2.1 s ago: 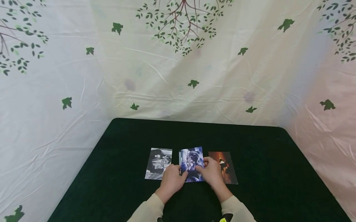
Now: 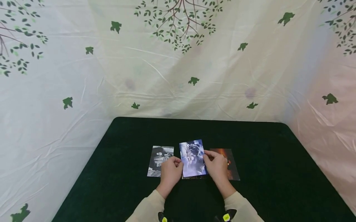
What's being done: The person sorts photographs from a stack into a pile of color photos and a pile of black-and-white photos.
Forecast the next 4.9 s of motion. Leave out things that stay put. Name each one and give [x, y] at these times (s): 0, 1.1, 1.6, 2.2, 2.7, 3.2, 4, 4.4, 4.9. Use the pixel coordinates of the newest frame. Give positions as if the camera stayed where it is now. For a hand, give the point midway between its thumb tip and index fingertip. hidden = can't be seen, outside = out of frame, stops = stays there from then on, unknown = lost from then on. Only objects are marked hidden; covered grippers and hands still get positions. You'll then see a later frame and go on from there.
blue and purple photo: [192, 158] [215, 160] [226, 161] [225, 164] stops
left hand: [183, 162] [204, 164] [214, 164] [214, 166] [214, 167] [214, 167] [214, 167] [213, 166] [205, 162]
right hand: [205, 152] [226, 154] [236, 156] [235, 161] [235, 162] [234, 161] [234, 163] [234, 163] [237, 161]

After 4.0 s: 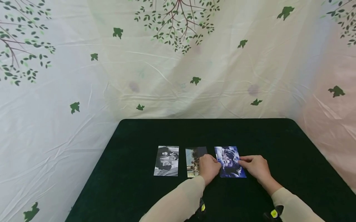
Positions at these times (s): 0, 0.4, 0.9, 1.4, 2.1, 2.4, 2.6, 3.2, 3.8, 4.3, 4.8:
color outdoor scene photo: [197, 162] [197, 162] [197, 162] [197, 162] [197, 162] [197, 162] [197, 162] [199, 162] [198, 160] [201, 155] [214, 155]
left hand: [219, 165] [219, 164] [210, 160] [189, 161] [189, 162] [190, 162] [190, 162] [191, 163] [190, 162] [190, 157] [203, 155]
right hand: [239, 160] [239, 160] [242, 158] [236, 157] [206, 163] [204, 165] [204, 165] [206, 159] [208, 159] [212, 157] [226, 156]

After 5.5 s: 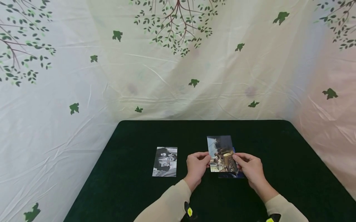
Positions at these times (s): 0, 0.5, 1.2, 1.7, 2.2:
color outdoor scene photo: [222, 154] [227, 158] [227, 161] stops
left hand: [211, 154] [218, 158] [217, 161] stops
right hand: [235, 154] [239, 157] [238, 162] stops

